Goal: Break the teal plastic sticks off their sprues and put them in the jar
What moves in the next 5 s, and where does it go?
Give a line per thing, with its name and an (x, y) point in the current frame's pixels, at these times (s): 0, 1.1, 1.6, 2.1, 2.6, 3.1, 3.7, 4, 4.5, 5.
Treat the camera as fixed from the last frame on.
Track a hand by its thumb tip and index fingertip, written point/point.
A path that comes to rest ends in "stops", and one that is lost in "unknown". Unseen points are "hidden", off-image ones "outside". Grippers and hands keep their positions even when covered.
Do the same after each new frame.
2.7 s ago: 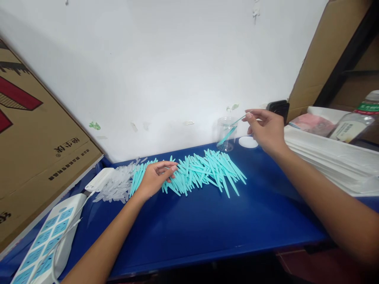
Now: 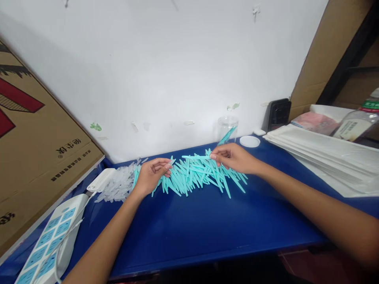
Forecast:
teal plastic stick: (200, 158) (195, 166) (200, 151) (242, 120) hidden hidden hidden hidden hidden hidden
teal plastic stick: hidden hidden hidden hidden hidden hidden (224, 144) (221, 147) (213, 149) (204, 160)
small translucent cap: (172, 163) (181, 167) (186, 152) (234, 122) hidden hidden hidden hidden hidden hidden
small translucent cap: hidden hidden hidden hidden hidden hidden hidden hidden (164, 162) (180, 171)
left hand: (172, 165)/(172, 163) (178, 171)/(178, 165) (178, 168)/(178, 163) (175, 166)/(174, 165) (161, 166)/(161, 163) (147, 167)/(145, 166) (132, 180)/(131, 179) (130, 183)/(130, 182) (165, 162)/(164, 162) (179, 169)/(181, 168)
right hand: (211, 157)/(211, 162) (207, 165)/(210, 170) (213, 147)/(214, 152) (248, 115)/(250, 115) (233, 129)/(237, 134) (219, 169)/(230, 169) (225, 141)/(228, 147) (223, 144)/(226, 150) (214, 149)/(213, 149) (208, 160)/(205, 159)

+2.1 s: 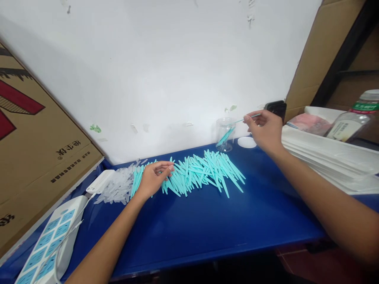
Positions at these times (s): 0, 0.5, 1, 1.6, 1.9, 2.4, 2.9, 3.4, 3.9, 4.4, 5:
teal plastic stick: hidden hidden hidden (222, 145) (220, 148) (211, 150) (203, 160) (200, 164) (198, 160) (240, 117) hidden
small translucent cap: hidden hidden hidden hidden hidden (164, 163) (179, 171) (185, 171) (181, 164) (225, 118) hidden
left hand: (175, 167)/(174, 165) (160, 167)/(160, 164) (146, 168)/(145, 167) (132, 181)/(131, 181) (130, 184)/(130, 183) (165, 163)/(164, 163) (179, 170)/(180, 168) (184, 174)/(186, 176) (178, 167)/(180, 168) (174, 165)/(176, 168) (160, 166)/(159, 166)
right hand: (245, 117)/(246, 116) (231, 130)/(235, 136) (217, 169)/(229, 169) (223, 142)/(226, 148) (221, 145)/(224, 150) (213, 150)/(212, 150) (207, 160)/(204, 159) (203, 166)/(201, 164) (205, 161)/(204, 159) (244, 117)/(245, 116) (228, 135)/(231, 138)

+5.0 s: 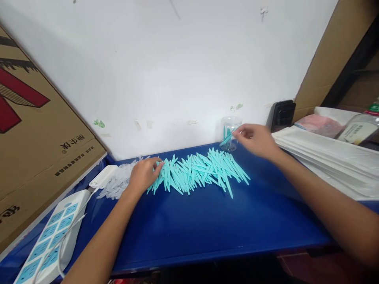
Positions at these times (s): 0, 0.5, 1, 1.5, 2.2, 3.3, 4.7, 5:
teal plastic stick: hidden hidden hidden hidden (213, 157) (199, 155) (247, 111) hidden
small translucent cap: hidden hidden hidden hidden (146, 158) (177, 162) (233, 110) hidden
left hand: (164, 163)/(162, 163) (135, 174)/(129, 175) (131, 180)/(130, 178) (131, 183)/(132, 180) (149, 160)/(147, 161) (176, 165)/(176, 164) (174, 166)/(174, 168) (172, 165)/(172, 167)
right hand: (234, 133)/(237, 136) (220, 174)/(232, 174) (223, 167)/(227, 167) (217, 161)/(224, 164) (218, 160)/(223, 163) (215, 150)/(218, 155) (266, 110)/(265, 114) (256, 113)/(256, 113)

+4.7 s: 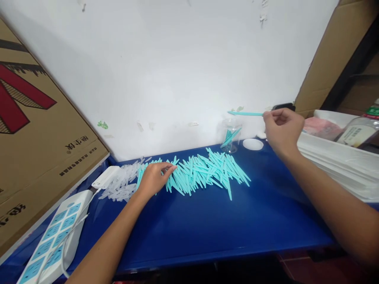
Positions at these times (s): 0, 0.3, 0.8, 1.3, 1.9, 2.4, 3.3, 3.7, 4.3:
clear plastic jar: (231, 136) (231, 136) (232, 134) (241, 125) (242, 134) (247, 124) (252, 128) (217, 145) (203, 164)
left hand: (176, 167)/(175, 169) (174, 166)/(173, 169) (171, 164)/(170, 167) (171, 164)/(170, 167) (169, 163)/(168, 167) (170, 164)/(169, 168) (171, 165)/(170, 168) (195, 179)/(186, 152) (198, 186)/(191, 158)
right hand: (266, 113)/(265, 117) (256, 116)/(256, 116) (224, 144)/(240, 125) (234, 132)/(245, 120) (236, 140)/(243, 128) (247, 131)/(247, 123) (264, 123)/(239, 126) (223, 152)/(215, 140) (221, 165)/(214, 159)

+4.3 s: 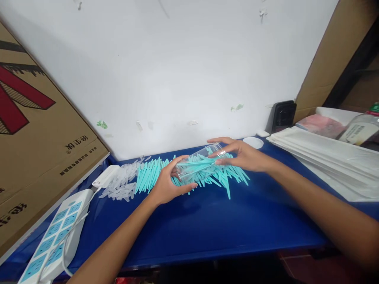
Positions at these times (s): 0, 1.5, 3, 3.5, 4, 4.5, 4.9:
clear plastic jar: (200, 163) (198, 158) (231, 133) stops
left hand: (196, 185)/(189, 157) (197, 183)/(185, 153) (168, 159)/(167, 156) (144, 162)/(139, 166) (152, 164)/(147, 167) (158, 164)/(154, 167) (158, 164)/(154, 167)
right hand: (219, 164)/(212, 158) (208, 165)/(204, 146) (237, 131)/(244, 129) (212, 163)/(235, 173) (212, 168)/(226, 176) (202, 157)/(217, 158) (204, 160)/(211, 159)

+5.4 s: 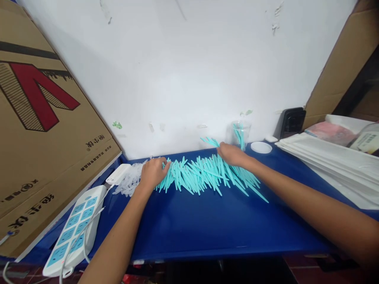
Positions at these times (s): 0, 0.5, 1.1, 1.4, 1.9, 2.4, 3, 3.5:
bunch of teal plastic sticks: (218, 147) (220, 136) (211, 150) (212, 149) (214, 154) (217, 152) (221, 152) (219, 156)
teal plastic stick: hidden hidden (195, 140) (197, 138) (177, 129) (201, 154) (207, 162) (207, 161)
left hand: (170, 162)/(166, 166) (195, 162)/(196, 158) (208, 136)/(215, 132) (208, 130)/(219, 137) (171, 112)/(184, 125) (212, 150)/(212, 162) (206, 161)/(212, 175) (209, 161)/(220, 171)
right hand: (217, 150)/(221, 151) (217, 141)/(220, 146) (209, 158)/(212, 160) (209, 157)/(213, 160) (210, 157)/(217, 161) (212, 156)/(218, 159) (215, 152)/(220, 158) (212, 154)/(213, 159)

